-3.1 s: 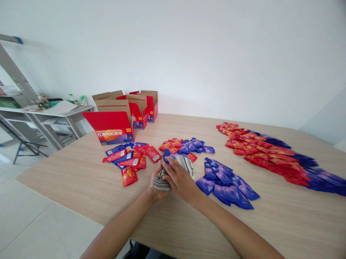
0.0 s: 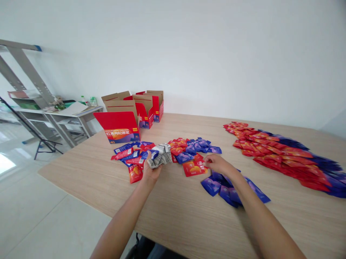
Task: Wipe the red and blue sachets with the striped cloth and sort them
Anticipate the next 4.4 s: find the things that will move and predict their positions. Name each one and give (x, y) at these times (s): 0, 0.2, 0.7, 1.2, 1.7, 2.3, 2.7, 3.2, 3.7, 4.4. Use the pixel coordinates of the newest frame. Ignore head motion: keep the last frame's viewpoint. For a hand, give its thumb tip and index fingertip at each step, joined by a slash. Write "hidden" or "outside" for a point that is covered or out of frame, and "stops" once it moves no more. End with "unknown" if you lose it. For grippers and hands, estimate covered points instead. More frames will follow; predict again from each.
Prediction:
striped cloth: (161, 155) (172, 163) (165, 160) (170, 166) (175, 174) (182, 188) (177, 170) (180, 175) (181, 169) (175, 168)
blue sachet: (154, 154) (159, 158) (151, 154) (155, 158) (157, 161) stops
red sachet: (194, 168) (206, 161) (201, 164) (196, 168) (193, 172) (186, 178) (175, 169) (178, 190) (171, 177) (175, 173)
left hand: (153, 151)/(156, 148) (166, 157)/(167, 155) (156, 156)/(159, 154) (156, 165)/(164, 160) (164, 168)/(173, 164) (178, 169)/(187, 172) (168, 160)/(180, 161) (173, 163)/(184, 165) (167, 158)/(176, 160) (165, 157)/(180, 160)
right hand: (204, 163)/(206, 165) (213, 153)/(213, 156) (207, 152)/(208, 155) (198, 151)/(199, 156) (194, 152)/(193, 156) (180, 165)/(180, 158) (164, 187)/(170, 160) (174, 168)/(173, 157) (159, 192)/(168, 163) (167, 190)/(171, 160)

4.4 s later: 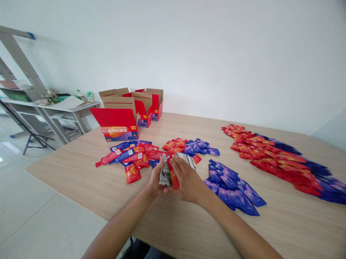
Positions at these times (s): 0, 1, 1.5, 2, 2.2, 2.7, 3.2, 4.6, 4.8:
striped cloth: (173, 169) (166, 168) (167, 166) (167, 168) (167, 168) (170, 170) (171, 172) (186, 188) (186, 190)
red sachet: (174, 174) (180, 167) (171, 170) (173, 174) (175, 174) (174, 171) (178, 173) (180, 193) (180, 192)
left hand: (164, 157)/(179, 161) (161, 155)/(172, 156) (159, 155)/(171, 157) (160, 156)/(175, 159) (163, 157)/(177, 159) (164, 158)/(178, 162) (166, 159)/(181, 161) (172, 165)/(181, 172) (169, 165)/(182, 172)
right hand: (164, 191)/(169, 161) (181, 162)/(178, 160) (166, 191)/(167, 163) (162, 201)/(166, 163) (162, 198)/(167, 161) (165, 188)/(167, 161) (162, 195)/(171, 159) (166, 177)/(168, 163) (168, 173)/(172, 167)

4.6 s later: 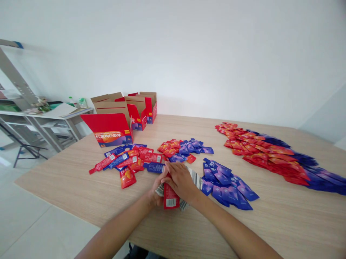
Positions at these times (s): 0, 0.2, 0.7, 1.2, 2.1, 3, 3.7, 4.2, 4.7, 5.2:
striped cloth: (181, 189) (182, 191) (180, 183) (151, 157) (154, 155) (159, 161) (173, 167) (167, 165) (169, 168) (162, 172)
red sachet: (171, 194) (170, 193) (172, 172) (138, 154) (140, 155) (145, 157) stops
red sachet: hidden hidden hidden hidden hidden hidden hidden (191, 167) (194, 168) (170, 164)
small pile of red sachets: (169, 147) (169, 147) (169, 147) (169, 147) (166, 147) (182, 158) (197, 173) stops
left hand: (166, 166)/(176, 173) (164, 167)/(177, 173) (169, 168)/(171, 168) (141, 152)/(144, 150) (148, 154)/(146, 150) (154, 155)/(156, 154) (162, 160)/(170, 159) (156, 159)/(163, 156) (159, 160)/(166, 159) (161, 163)/(169, 165)
right hand: (160, 179)/(162, 165) (162, 175)/(167, 169) (183, 153)/(183, 150) (168, 169)/(168, 166) (167, 158)/(165, 153) (175, 162)/(174, 156) (189, 179)/(187, 172) (190, 174)/(188, 174) (202, 162)/(193, 163) (165, 176)/(164, 168)

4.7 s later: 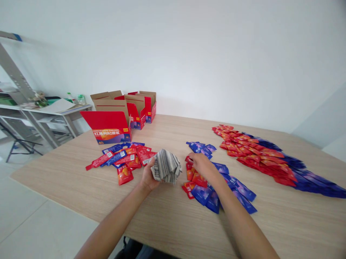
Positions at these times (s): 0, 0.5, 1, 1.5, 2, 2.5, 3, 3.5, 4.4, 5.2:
striped cloth: (166, 166) (159, 170) (163, 169) (172, 166) (168, 165) (160, 171) (164, 166) (162, 164) (157, 168) (168, 165)
red sachet: (190, 167) (167, 162) (167, 165) (161, 172) (155, 177) (165, 164) (164, 181) (165, 176) (161, 167) (157, 170)
left hand: (156, 158)/(164, 157) (159, 161)/(166, 163) (158, 160)/(167, 160) (158, 160)/(168, 161) (152, 160)/(159, 166) (156, 159)/(168, 161) (153, 158)/(162, 162) (152, 158)/(163, 165) (153, 157)/(162, 159) (153, 159)/(164, 161)
right hand: (198, 162)/(190, 162) (161, 173)/(161, 166) (160, 177)/(163, 160) (152, 189)/(157, 163) (148, 200)/(148, 171) (159, 179)/(159, 163) (156, 194)/(157, 173) (159, 191)/(153, 174) (166, 175)/(159, 163) (152, 185)/(155, 165)

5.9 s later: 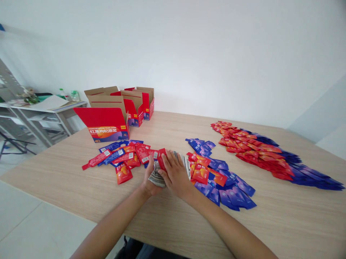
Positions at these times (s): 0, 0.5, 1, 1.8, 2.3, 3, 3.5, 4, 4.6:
striped cloth: (164, 173) (173, 184) (154, 162) (157, 162) (163, 171) (161, 163) (164, 180) (168, 180) (162, 176)
red sachet: (162, 160) (172, 157) (142, 148) (139, 156) stops
red sachet: (201, 174) (201, 174) (200, 174) (199, 148) (163, 162) (160, 167) (166, 157) stops
left hand: (154, 157)/(170, 160) (177, 174)/(176, 166) (146, 153)/(148, 152) (151, 157)/(154, 153) (158, 159)/(165, 161) (142, 156)/(161, 155) (155, 157)/(172, 161) stops
right hand: (160, 170)/(162, 155) (174, 159)/(170, 148) (197, 158)/(201, 152) (202, 148)/(203, 150) (165, 165)/(166, 165) (152, 191)/(155, 161) (158, 174)/(160, 156) (166, 165)/(161, 157) (165, 168)/(161, 160)

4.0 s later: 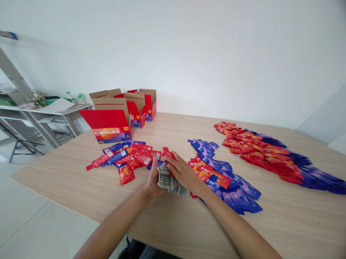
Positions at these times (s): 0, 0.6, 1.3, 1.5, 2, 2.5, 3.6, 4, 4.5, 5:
striped cloth: (170, 181) (164, 177) (171, 182) (164, 172) (163, 171) (164, 165) (165, 177) (162, 174) (171, 165) (169, 164)
red sachet: (169, 158) (167, 157) (170, 157) (172, 158) (169, 163) (168, 169) (169, 161) (168, 165) (163, 170) (159, 166)
left hand: (155, 157)/(174, 161) (154, 158)/(173, 161) (165, 161)/(176, 165) (156, 157)/(168, 161) (157, 156)/(167, 159) (154, 156)/(165, 159) (161, 158)/(173, 159) (156, 157)/(169, 160) (154, 157)/(168, 160) (148, 156)/(160, 161)
right hand: (168, 166)/(163, 159) (168, 169)/(163, 161) (172, 165)/(166, 156) (175, 165)/(169, 158) (164, 187)/(164, 158) (169, 189)/(161, 165) (172, 166)/(165, 156) (171, 170)/(163, 161) (155, 186)/(160, 160) (160, 181)/(162, 164)

